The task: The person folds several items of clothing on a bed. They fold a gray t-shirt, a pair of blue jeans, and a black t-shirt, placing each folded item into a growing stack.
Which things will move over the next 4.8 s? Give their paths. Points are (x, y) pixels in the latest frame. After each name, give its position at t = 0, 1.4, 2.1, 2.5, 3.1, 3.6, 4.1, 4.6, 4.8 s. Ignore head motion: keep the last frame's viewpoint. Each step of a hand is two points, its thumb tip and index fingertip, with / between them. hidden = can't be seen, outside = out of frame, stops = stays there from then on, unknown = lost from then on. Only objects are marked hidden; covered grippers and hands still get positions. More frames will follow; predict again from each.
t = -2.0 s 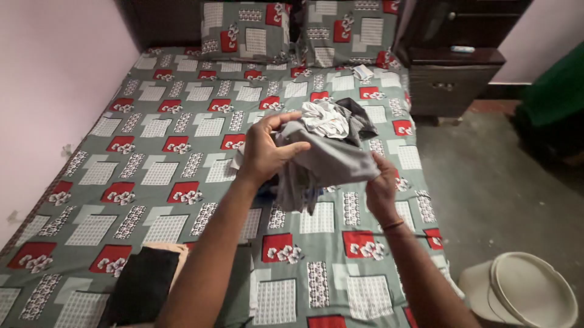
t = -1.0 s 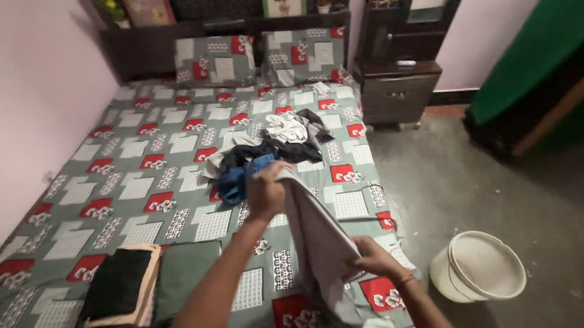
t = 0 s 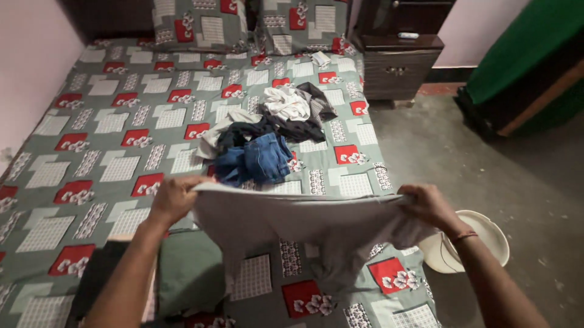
gray printed t-shirt: (301, 223) (311, 240) (316, 243) (310, 243) (313, 240) (309, 239) (308, 240) (313, 240) (316, 241)
left hand: (200, 188)/(209, 180) (236, 313)/(238, 313) (266, 302)/(275, 288) (315, 305)/(318, 298) outside/(389, 308) outside/(388, 326) (387, 327)/(387, 323) (376, 311)/(376, 309) outside/(381, 311)
right hand: (404, 206)/(400, 195) (401, 304)/(400, 301) (379, 312)/(381, 292) (391, 298)/(394, 288) (406, 315)/(402, 313) (413, 324)/(413, 324) (416, 325)/outside (419, 317)/(418, 315) (415, 295)/(409, 290)

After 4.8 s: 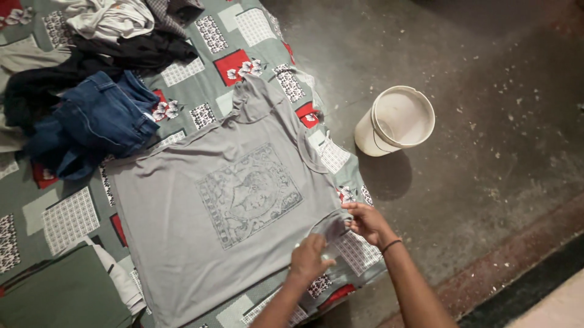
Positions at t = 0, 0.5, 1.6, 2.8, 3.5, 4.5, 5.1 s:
gray printed t-shirt: (230, 202) (225, 204) (227, 205) (231, 172) (233, 178) (236, 189) (236, 218)
left hand: (331, 261)/(322, 244) (316, 238)/(311, 236) (310, 249)/(305, 237) (250, 100)/(228, 87) (245, 114)/(246, 110) (132, 157)/(124, 147) (143, 261)/(138, 253)
right hand: (351, 212)/(344, 209) (338, 203)/(336, 198) (321, 228)/(322, 221) (254, 68)/(260, 71) (281, 95)/(277, 94) (264, 101)/(260, 89) (315, 153)/(317, 153)

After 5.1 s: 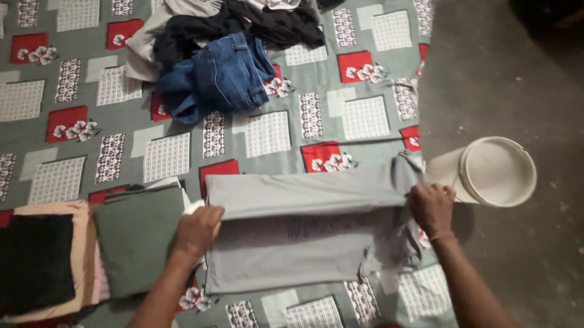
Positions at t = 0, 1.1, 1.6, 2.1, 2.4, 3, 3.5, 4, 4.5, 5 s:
gray printed t-shirt: (312, 223) (315, 246) (308, 224) (304, 158) (308, 162) (309, 164) (295, 164) (297, 157) (297, 163) (307, 165)
left hand: (219, 223)/(219, 214) (228, 225)/(227, 198) (215, 194)/(213, 188) (248, 174)/(246, 140) (237, 214)/(233, 161) (248, 206)/(240, 165) (368, 134)/(382, 122) (393, 129)/(404, 121) (382, 147)/(394, 130) (288, 180)/(278, 152)
right hand: (412, 195)/(414, 196) (403, 210)/(425, 201) (400, 184)/(399, 181) (367, 140)/(381, 113) (365, 168)/(377, 150) (368, 167)/(382, 146) (367, 170)/(382, 149) (364, 173)/(379, 152) (363, 173)/(379, 156) (367, 169)/(381, 149)

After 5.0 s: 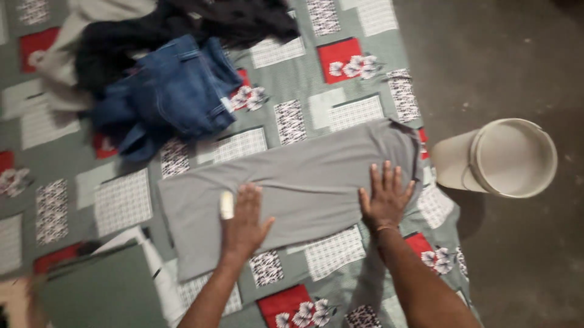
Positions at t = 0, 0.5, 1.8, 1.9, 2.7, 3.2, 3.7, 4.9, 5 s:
gray printed t-shirt: (292, 196) (295, 194) (292, 197) (292, 195) (290, 203) (286, 200) (265, 210) (259, 214) (261, 214)
left hand: (273, 217)/(256, 187) (206, 276)/(206, 264) (190, 238)/(180, 198) (188, 237)/(178, 196) (199, 227)/(190, 196) (364, 190)/(357, 173) (298, 184)/(312, 181) (327, 214)/(313, 185) (331, 218)/(321, 177)
right hand: (362, 190)/(375, 166) (341, 186)/(345, 167) (214, 242)/(218, 209) (213, 243)/(218, 210) (409, 199)/(430, 185) (404, 188)/(403, 191) (326, 217)/(328, 188) (330, 168)/(342, 141) (316, 186)/(314, 159)

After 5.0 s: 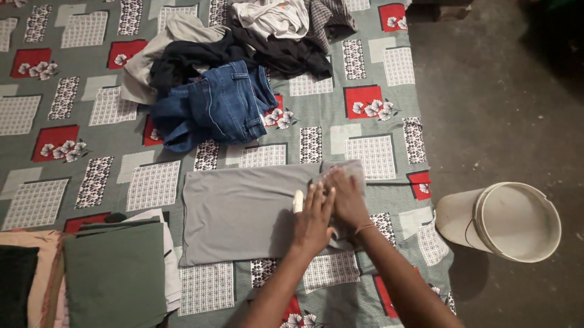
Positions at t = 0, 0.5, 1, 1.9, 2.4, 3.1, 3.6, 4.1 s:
gray printed t-shirt: (269, 212) (271, 213) (268, 210) (258, 208) (247, 207) (245, 206) (274, 217) (288, 239)
left hand: (333, 229)/(330, 188) (320, 251)/(316, 200) (318, 247)/(315, 198) (314, 229)/(310, 222) (267, 238)/(272, 234) (302, 243)/(299, 223) (317, 261)/(318, 250) (272, 274)/(271, 267)
right hand: (324, 198)/(326, 174) (319, 207)/(317, 182) (326, 208)/(318, 185) (322, 169)/(330, 154) (278, 174)/(282, 157) (297, 171)/(309, 170) (333, 182)/(335, 185) (285, 193)/(290, 182)

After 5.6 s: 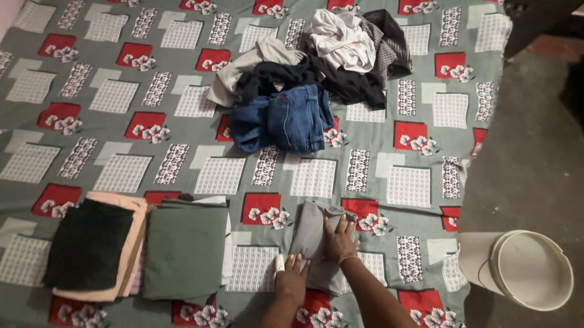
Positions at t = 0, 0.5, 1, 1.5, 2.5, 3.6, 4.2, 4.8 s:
gray printed t-shirt: (319, 244) (316, 242) (298, 272) (259, 311) (112, 248) (99, 254) (102, 231) (104, 245)
left hand: (299, 287)/(307, 261) (304, 309)/(302, 267) (275, 297)/(296, 301) (239, 306)/(237, 268) (77, 300)/(82, 270) (55, 295)/(29, 298) (92, 266)/(79, 247) (117, 285)/(69, 259)
right hand: (320, 257)/(325, 217) (318, 270)/(325, 269) (308, 282)/(308, 269) outside/(271, 316) (122, 241)/(126, 219) (121, 243)/(140, 211) (105, 267)/(87, 239) (199, 267)/(187, 240)

